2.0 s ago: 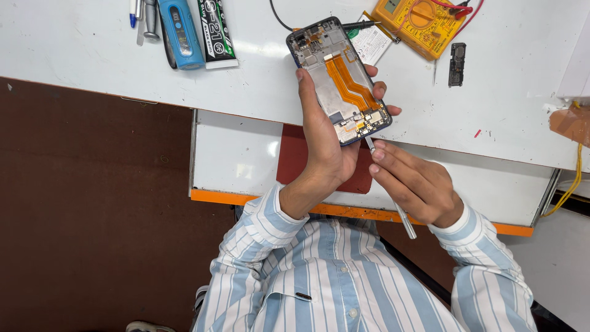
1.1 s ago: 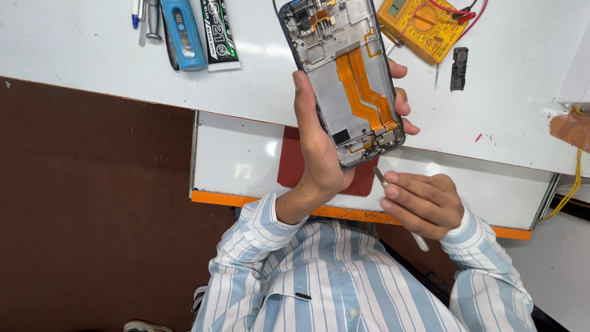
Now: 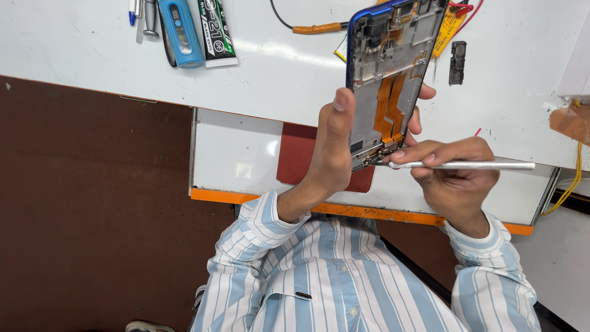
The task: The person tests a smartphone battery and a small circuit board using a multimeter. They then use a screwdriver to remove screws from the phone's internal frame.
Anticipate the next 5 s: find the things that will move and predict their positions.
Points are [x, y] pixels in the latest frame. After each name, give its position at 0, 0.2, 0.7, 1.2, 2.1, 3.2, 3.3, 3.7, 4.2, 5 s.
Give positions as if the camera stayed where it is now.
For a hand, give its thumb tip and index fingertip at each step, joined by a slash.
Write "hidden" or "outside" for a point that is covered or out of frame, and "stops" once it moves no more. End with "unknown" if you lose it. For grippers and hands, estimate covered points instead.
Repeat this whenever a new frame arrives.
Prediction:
opened smartphone frame with orange flex cables: [392, 78] [385, 78] [374, 73] [408, 79] [404, 87] [364, 78] [357, 75] [344, 70] [349, 75] [360, 83]
silver metal pry tool: [456, 165] [457, 173] [425, 201] [473, 156] [437, 113] [454, 103] [428, 96] [399, 96] [413, 95] [413, 95]
small circuit board: [384, 151] [386, 151] [388, 144] [386, 150] [375, 149] [360, 143] [359, 141] [355, 134] hidden hidden
left hand: [339, 101]/[411, 96] [334, 89]/[414, 87] [330, 72]/[409, 75] [368, 87]/[423, 96] [375, 81]/[397, 110] [326, 71]/[389, 68] [318, 67]/[382, 62] [304, 64]/[367, 53] [320, 73]/[370, 75] [338, 83]/[369, 82]
right hand: [416, 165]/[431, 158] [410, 169]/[428, 160] [392, 181]/[415, 187] [424, 158]/[441, 146] [402, 132]/[415, 116] [417, 123]/[424, 112] [412, 122]/[419, 111] [387, 122]/[393, 109] [354, 151]/[347, 134] [354, 157]/[353, 141]

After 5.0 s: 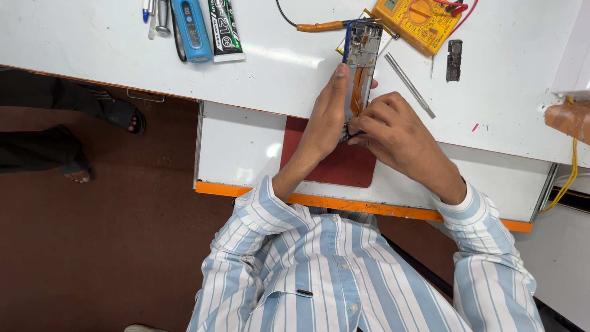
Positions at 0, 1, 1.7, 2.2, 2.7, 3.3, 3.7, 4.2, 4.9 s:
silver metal pry tool: [410, 85] [412, 70] [464, 139] [457, 140] [442, 134] [436, 128] [428, 129] [485, 120] [422, 134]
small circuit board: hidden [362, 143] [367, 141] [369, 143] [372, 141] [371, 139] [366, 140] [367, 132] [371, 132]
left hand: [339, 74]/[369, 76] [304, 65]/[376, 65] [305, 70]/[378, 62] [306, 76]/[378, 62] [317, 72]/[385, 68] [322, 73]/[385, 67] [319, 69]/[382, 60] [318, 81]/[380, 74] [339, 139]/[361, 73]
right hand: [354, 147]/[353, 131] [409, 97]/[422, 95] [445, 137]/[447, 140] [440, 139]/[440, 141] [432, 133]/[424, 137] [427, 127]/[422, 131] [423, 130]/[415, 133] [465, 111]/[447, 128] [375, 132]/[382, 119]

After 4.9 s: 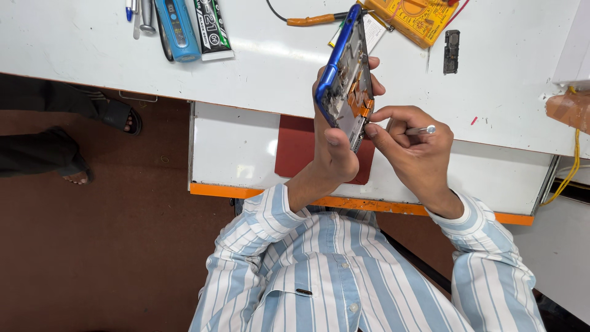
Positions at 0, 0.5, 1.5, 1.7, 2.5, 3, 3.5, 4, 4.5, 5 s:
opened smartphone frame with orange flex cables: [348, 78] [356, 80] [325, 65] [330, 64] [342, 65] [355, 67] [369, 74] [330, 63] [291, 58] [294, 46]
silver metal pry tool: [417, 131] [410, 119] [404, 148] [418, 139] [384, 147] [388, 128] [384, 120] [421, 108] [404, 80] [396, 72]
small circuit board: [362, 131] [362, 127] [364, 120] [366, 120] [362, 124] [362, 126] [360, 131] [381, 109] [366, 99] [366, 99]
left hand: [329, 140]/[351, 69] [328, 132]/[363, 67] [285, 79]/[359, 56] [286, 70]/[362, 53] [307, 66]/[369, 52] [322, 70]/[373, 59] [334, 77]/[376, 75] [305, 57]/[343, 48] [283, 53]/[263, 30] [296, 70]/[282, 46]
right hand: [369, 129]/[375, 116] [368, 128]/[371, 119] [375, 132]/[378, 118] [387, 122]/[393, 109] [370, 134]/[368, 114] [367, 137]/[375, 117] [364, 140]/[373, 119] [388, 116]/[395, 105] [391, 92]/[392, 71] [403, 93]/[401, 66]

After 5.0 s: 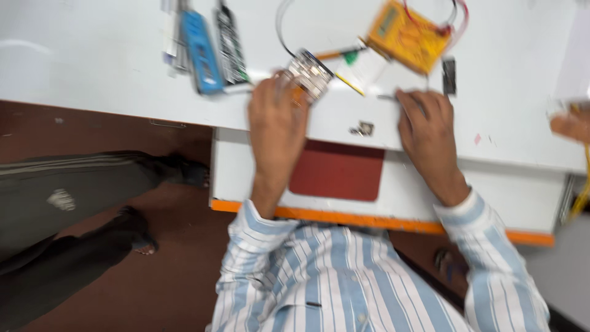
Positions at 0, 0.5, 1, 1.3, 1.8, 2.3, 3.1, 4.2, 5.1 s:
silver metal pry tool: [398, 98] [405, 80] [411, 89] [417, 91] stops
small circuit board: [363, 129] [363, 129] [363, 129] [363, 129] [363, 129] [363, 129] [363, 129] [372, 119] [371, 123]
black multimeter probe with orange tape: [336, 53] [336, 53] [336, 53] [336, 53] [351, 46] [330, 7] [324, 96] [340, 104] [345, 107]
red multimeter lead: [463, 23] [463, 23] [463, 23] [463, 23] [463, 23] [459, 31] [475, 81] [440, 86] [425, 89]
left hand: [305, 100]/[292, 80] [369, 111]/[363, 93] [362, 127]/[355, 103] [362, 121]/[356, 101] [345, 52]/[346, 36] [344, 10]/[338, 5] [336, 102]/[331, 95] [354, 112]/[345, 102] [357, 116]/[350, 104]
right hand: [405, 117]/[400, 93] [404, 87]/[407, 69] [417, 101]/[423, 92] [436, 95]/[439, 90] [443, 84]/[450, 79] [439, 63]/[446, 63] [494, 104]/[479, 95] [402, 132]/[406, 125] [390, 137]/[392, 130]

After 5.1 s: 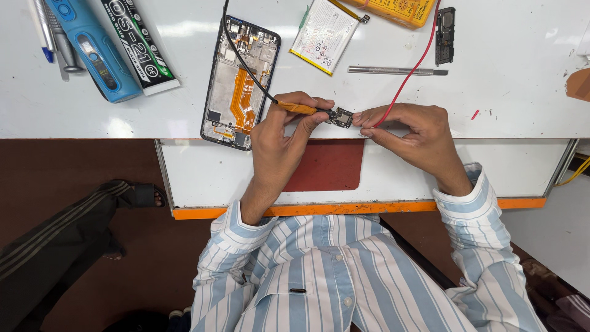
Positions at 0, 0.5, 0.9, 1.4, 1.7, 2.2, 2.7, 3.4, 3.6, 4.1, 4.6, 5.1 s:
right hand: [365, 133]/[367, 125] [361, 129]/[364, 120] [360, 121]/[361, 114] [360, 122]/[361, 115] [360, 122]/[362, 114] [360, 123]/[364, 117] [362, 121]/[365, 116] [362, 123]/[364, 117] [361, 123]/[363, 117] [361, 121]/[364, 115] [361, 122]/[364, 116] [370, 118]/[375, 112]

